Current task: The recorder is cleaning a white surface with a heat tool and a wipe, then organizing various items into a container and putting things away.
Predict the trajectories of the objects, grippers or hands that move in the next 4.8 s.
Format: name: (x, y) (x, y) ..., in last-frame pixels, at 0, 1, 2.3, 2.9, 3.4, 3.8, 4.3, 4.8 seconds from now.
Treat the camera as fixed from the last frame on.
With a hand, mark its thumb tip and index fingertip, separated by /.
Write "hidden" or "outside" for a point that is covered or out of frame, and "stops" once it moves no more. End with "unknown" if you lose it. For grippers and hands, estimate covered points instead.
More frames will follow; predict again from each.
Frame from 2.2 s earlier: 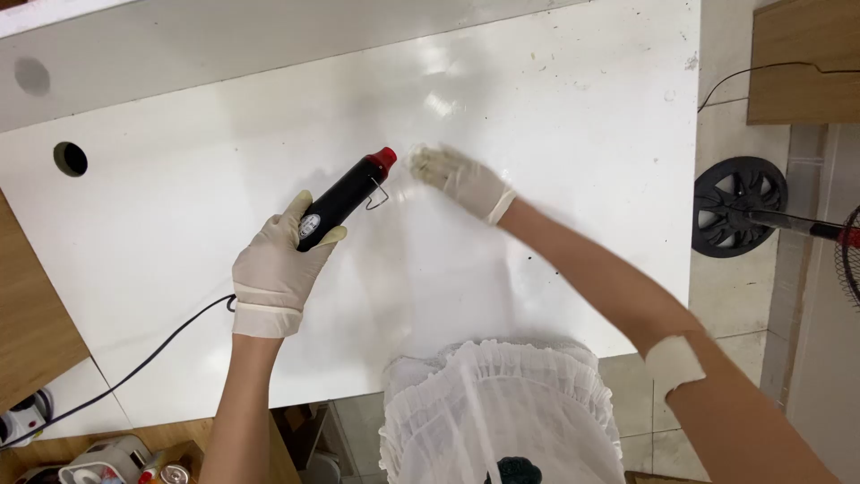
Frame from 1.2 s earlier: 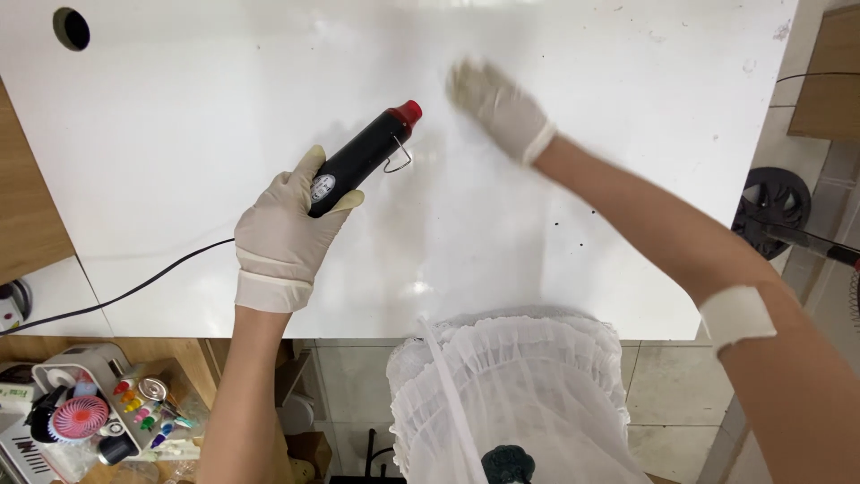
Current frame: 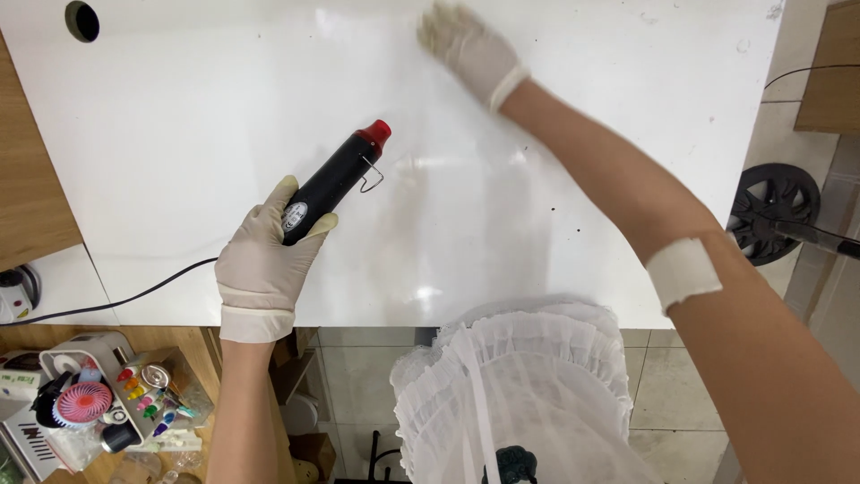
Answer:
black heat gun with red nozzle: (331, 183) (368, 188) (453, 272) (454, 270) (455, 261) stops
white wipe: (430, 24) (471, 146) (498, 347) (492, 367) (491, 366) (491, 367) (484, 356) (483, 360)
left hand: (337, 221)/(289, 183) (372, 223)/(327, 182) (440, 296)/(414, 265) (440, 292)/(421, 248) (444, 285)/(423, 241) (437, 275)/(417, 234) stops
right hand: (461, 48)/(420, 25) (492, 168)/(462, 144) (502, 365)/(506, 343) (497, 383)/(505, 362) (495, 383)/(501, 364) (496, 383)/(501, 363) (495, 372)/(511, 349) (488, 372)/(512, 347)

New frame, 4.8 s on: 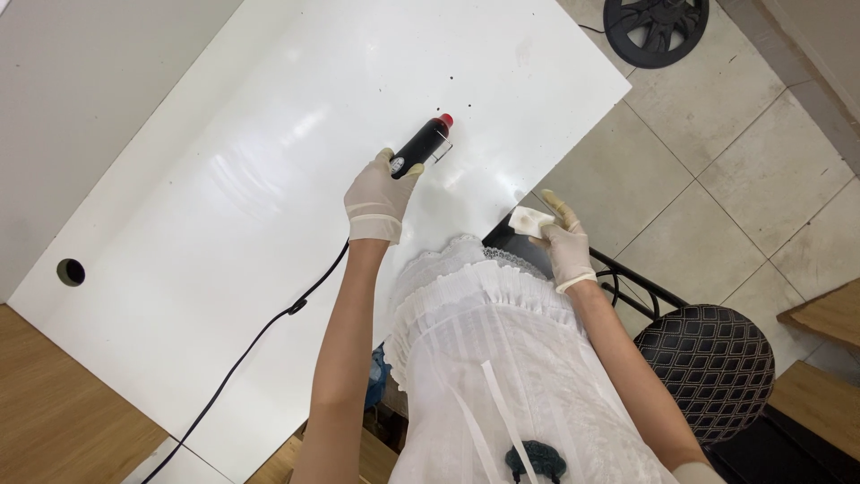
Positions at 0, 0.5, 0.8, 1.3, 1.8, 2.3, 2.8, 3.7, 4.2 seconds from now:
black heat gun with red nozzle: (421, 147) (421, 149) (422, 149) (429, 156) (433, 156) (423, 151) (408, 137) (404, 136) (468, 201)
white wipe: (531, 222) (536, 232) (539, 229) (530, 234) (533, 229) (478, 176) (480, 68) (496, 55) hidden
left hand: (421, 168)/(389, 154) (422, 170)/(391, 158) (423, 169)/(393, 155) (427, 176)/(399, 162) (430, 175)/(402, 163) (426, 172)/(392, 161) (415, 156)/(376, 155) (412, 154)/(373, 155) (466, 216)/(435, 203)
right hand: (541, 226)/(545, 194) (534, 235)/(528, 220) (542, 218)/(539, 213) (535, 230)/(539, 212) (537, 228)/(538, 216) (491, 194)/(471, 173) (494, 96)/(471, 61) (502, 95)/(480, 59) (484, 253)/(460, 235)

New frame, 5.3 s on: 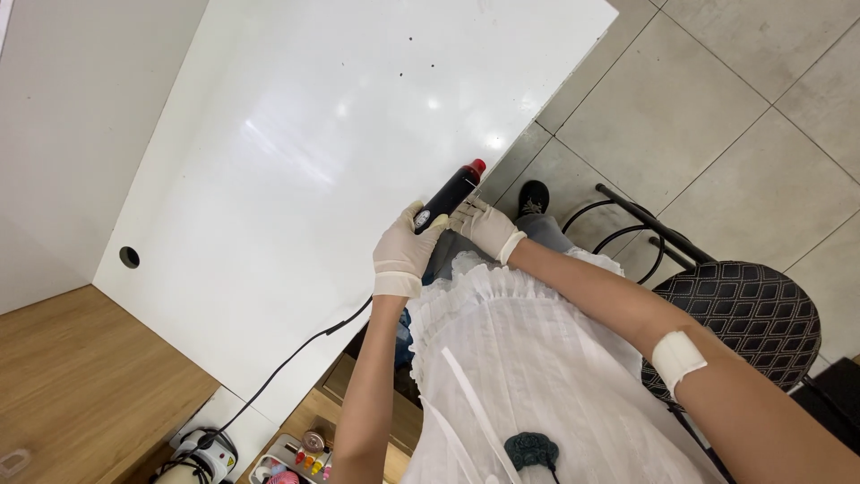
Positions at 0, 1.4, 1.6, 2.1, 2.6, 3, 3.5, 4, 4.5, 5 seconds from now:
black heat gun with red nozzle: (446, 199) (438, 191) (434, 186) (429, 182) (418, 178) (426, 176) (440, 173) (425, 176) (413, 175) (413, 173)
white wipe: hidden (473, 186) (543, 70) (490, 141) (474, 151) (501, 108) (475, 176) (475, 176) (483, 138) (500, 143)
left hand: (447, 219)/(418, 205) (436, 214)/(412, 202) (433, 210)/(407, 199) (427, 207)/(402, 197) (416, 201)/(390, 190) (425, 200)/(398, 186) (438, 194)/(412, 180) (422, 197)/(398, 185) (412, 200)/(386, 187) (411, 197)/(388, 185)
right hand: (465, 228)/(452, 217) (493, 201)/(463, 197) (564, 89)/(528, 68) (518, 156)/(484, 138) (485, 163)/(464, 152) (520, 132)/(492, 109) (476, 199)/(463, 184) (500, 190)/(469, 181) (502, 158)/(473, 141) (522, 165)/(489, 149)

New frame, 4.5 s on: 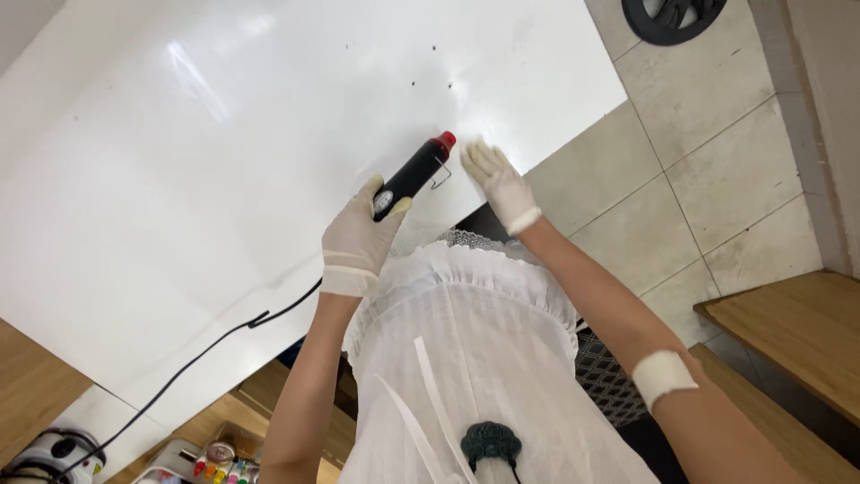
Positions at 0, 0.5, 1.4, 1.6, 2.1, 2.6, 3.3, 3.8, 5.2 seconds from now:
black heat gun with red nozzle: (413, 176) (412, 173) (417, 161) (415, 160) (434, 172) (441, 180) (462, 193) (455, 194) (432, 161)
white wipe: (473, 149) (487, 159) (445, 176) (444, 173) (449, 178) hidden hidden (537, 164) (468, 156)
left hand: (408, 203)/(375, 179) (408, 200)/(377, 177) (417, 188)/(383, 165) (415, 187)/(381, 165) (428, 199)/(399, 175) (435, 205)/(407, 181) (456, 215)/(426, 189) (448, 218)/(419, 191) (430, 189)/(398, 168)
right hand: (485, 174)/(462, 150) (502, 186)/(476, 162) (442, 207)/(431, 179) (447, 205)/(434, 179) (447, 207)/(435, 180) (457, 203)/(440, 183) (471, 208)/(476, 201) (569, 194)/(527, 161) (483, 177)/(457, 158)

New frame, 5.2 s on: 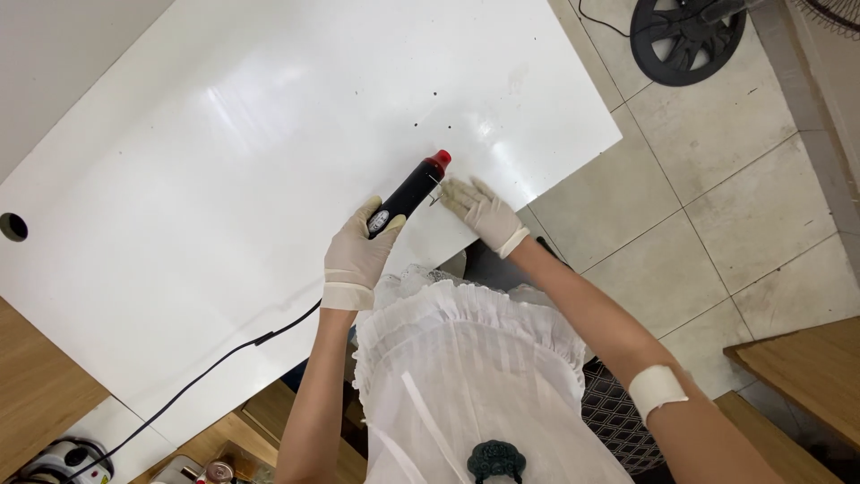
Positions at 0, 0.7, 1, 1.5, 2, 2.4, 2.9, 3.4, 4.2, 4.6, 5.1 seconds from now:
black heat gun with red nozzle: (407, 195) (403, 196) (398, 197) (411, 197) (412, 195) (404, 197) (399, 189) (388, 190) (365, 178) (338, 166) (316, 151)
white wipe: (451, 191) (489, 158) (465, 180) (461, 189) (450, 190) (513, 127) (443, 180) (444, 169) (413, 181) (482, 99) (402, 181)
left hand: (402, 221)/(376, 201) (398, 220)/(372, 202) (395, 222)/(370, 204) (402, 223)/(379, 202) (405, 222)/(382, 198) (398, 221)/(374, 200) (393, 215)/(369, 196) (383, 217)/(361, 199) (362, 205)/(338, 190) (335, 195)/(309, 182) (308, 168)/(295, 165)
right hand: (466, 210)/(440, 193) (483, 161)/(487, 144) (462, 183)/(461, 178) (460, 193)/(454, 183) (445, 202)/(443, 190) (536, 155)/(509, 118) (453, 191)/(442, 170) (449, 179)/(434, 161) (432, 191)/(406, 184) (489, 120)/(482, 92) (410, 194)/(391, 180)

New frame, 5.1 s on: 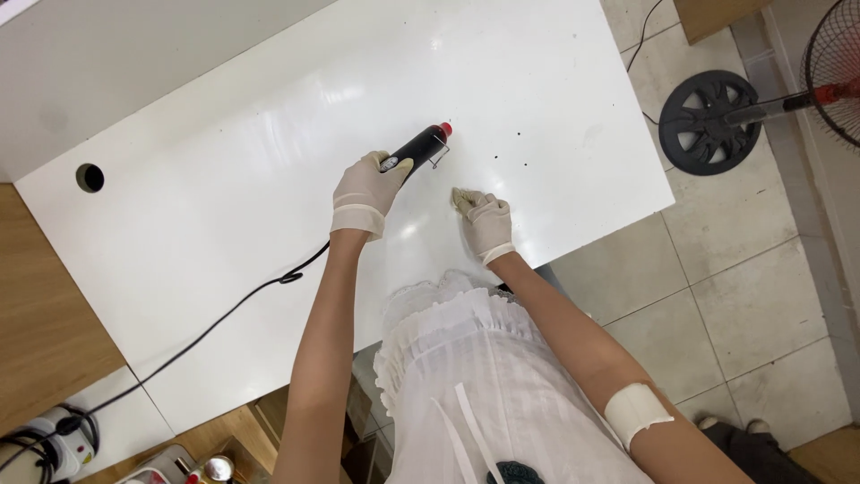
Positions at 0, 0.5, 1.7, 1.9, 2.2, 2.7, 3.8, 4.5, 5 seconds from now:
black heat gun with red nozzle: (415, 152) (446, 147) (437, 122) (429, 110) (424, 102) (425, 105) (372, 43) (372, 51) (364, 59)
white wipe: (462, 200) (454, 203) (460, 211) (461, 211) (463, 211) (463, 208) (479, 160) outside outside
left hand: (409, 164)/(388, 163) (438, 160)/(417, 154) (430, 138)/(408, 131) (423, 127)/(401, 120) (418, 117)/(397, 113) (417, 118)/(396, 115) (367, 57)/(349, 59) (368, 68)/(345, 71) (361, 77)/(341, 79)
right hand: (467, 213)/(452, 197) (466, 211)/(448, 197) (479, 216)/(454, 203) (481, 218)/(456, 205) (483, 218)/(455, 203) (481, 214)/(456, 200) (482, 167)/(469, 153) outside outside

